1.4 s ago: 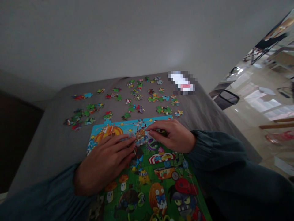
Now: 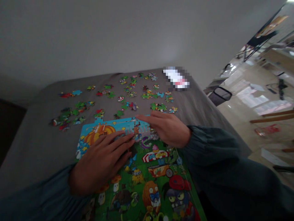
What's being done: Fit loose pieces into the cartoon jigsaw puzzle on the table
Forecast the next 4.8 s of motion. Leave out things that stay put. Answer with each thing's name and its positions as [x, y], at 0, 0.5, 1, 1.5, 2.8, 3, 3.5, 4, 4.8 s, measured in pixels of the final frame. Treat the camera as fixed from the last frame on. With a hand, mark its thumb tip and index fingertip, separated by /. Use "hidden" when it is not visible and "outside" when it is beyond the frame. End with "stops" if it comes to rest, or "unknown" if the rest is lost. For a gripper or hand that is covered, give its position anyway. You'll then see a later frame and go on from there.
dark patterned puzzle piece: hidden [156, 125] [156, 125] [163, 124] [166, 139] [167, 141] [167, 142] [166, 139] [166, 138]
left hand: [129, 154]/[136, 142] [129, 155]/[136, 141] [134, 166]/[145, 151] [133, 166]/[144, 149] stops
right hand: [152, 123]/[136, 118] [153, 120]/[147, 117] [154, 116]/[146, 116] [162, 130]/[159, 127] [175, 160]/[169, 147] [174, 159]/[171, 151] [174, 158]/[168, 151] [172, 151]/[170, 141] [173, 150]/[170, 140]

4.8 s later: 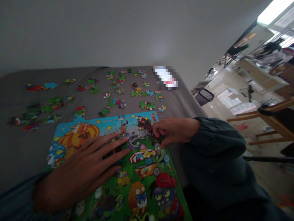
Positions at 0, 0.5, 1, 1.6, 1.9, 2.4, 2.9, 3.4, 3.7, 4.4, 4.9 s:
left hand: [117, 168]/[131, 152] [117, 167]/[131, 152] [120, 169]/[132, 152] [118, 168]/[130, 155] [120, 170]/[132, 154] [122, 171]/[133, 155] [119, 168]/[130, 154] [119, 168]/[131, 154] [119, 168]/[131, 154] [117, 167]/[129, 154] [113, 160]/[123, 146]
right hand: [162, 149]/[159, 139] [144, 141]/[141, 130] [143, 140]/[140, 134] [143, 140]/[140, 133] [142, 140]/[139, 134] [142, 140]/[140, 134] [143, 140]/[140, 134] [143, 140]/[140, 134] [142, 140]/[140, 134] [143, 140]/[140, 134] [142, 138]/[140, 132]

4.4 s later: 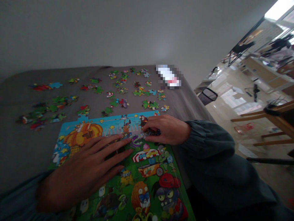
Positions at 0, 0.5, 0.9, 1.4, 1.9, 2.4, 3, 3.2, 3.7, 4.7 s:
left hand: [119, 166]/[131, 153] [116, 159]/[126, 145] [116, 159]/[127, 145] [116, 158]/[128, 145] [115, 159]/[127, 144] [116, 159]/[127, 144] [116, 158]/[127, 143] [116, 156]/[128, 142] [117, 161]/[130, 150] [116, 162]/[131, 152]
right hand: [146, 140]/[143, 133] [144, 138]/[142, 132] [145, 134]/[143, 130] [145, 136]/[143, 131] [147, 133]/[143, 130] [147, 135]/[143, 131] [146, 140]/[144, 133] stops

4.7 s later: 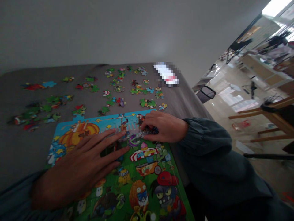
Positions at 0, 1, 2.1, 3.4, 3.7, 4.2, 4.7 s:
left hand: [114, 162]/[129, 151] [115, 161]/[126, 145] [114, 161]/[125, 147] [116, 164]/[131, 149] [121, 177]/[134, 159] [121, 174]/[134, 154] [120, 175]/[134, 154]
right hand: [144, 138]/[142, 132] [154, 141]/[147, 120] [157, 142]/[147, 125] [144, 138]/[146, 126] stops

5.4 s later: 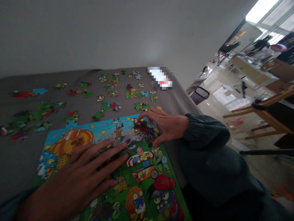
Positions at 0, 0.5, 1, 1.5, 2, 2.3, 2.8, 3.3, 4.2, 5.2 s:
sky blue puzzle piece: [145, 93] [145, 93] [145, 93] [145, 93] [143, 93] [147, 90] [119, 120] [121, 122] [122, 121] [125, 120]
left hand: [115, 180]/[128, 157] [115, 180]/[128, 158] [114, 178]/[128, 159] [115, 178]/[128, 161] [113, 180]/[126, 161] [113, 172]/[124, 155] [111, 156]/[117, 134] [111, 157]/[117, 135] [110, 156]/[116, 135] [111, 154]/[114, 132]
right hand: [152, 150]/[139, 121] [152, 149]/[138, 121] [148, 118]/[145, 107] [159, 90]/[154, 89] [144, 98]/[145, 92] [150, 94]/[148, 92] [123, 122]/[117, 119] [122, 125]/[119, 122] [122, 127]/[117, 123] [143, 72]/[141, 68]

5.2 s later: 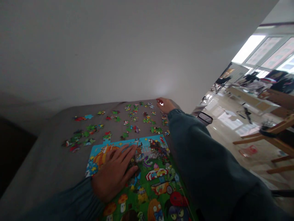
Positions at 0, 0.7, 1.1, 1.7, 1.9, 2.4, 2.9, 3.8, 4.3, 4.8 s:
grey patterned puzzle piece: [150, 104] [151, 110] [147, 148] [145, 152] [145, 151] [146, 150] [147, 146] [148, 149] stops
left hand: [137, 166]/[138, 148] [138, 164]/[138, 149] [137, 167]/[137, 149] [136, 168]/[138, 148] [137, 168]/[139, 146] [136, 168]/[144, 151] [137, 171]/[148, 157] [135, 173]/[146, 158] [130, 173]/[140, 155] unknown
right hand: [157, 104]/[156, 101] [152, 116]/[149, 112] [148, 153]/[145, 150] [146, 156]/[144, 154] [146, 158]/[143, 150] [145, 158]/[144, 147] [148, 150]/[148, 141] [159, 129]/[157, 127] [175, 112]/[172, 109] [171, 131]/[168, 127]

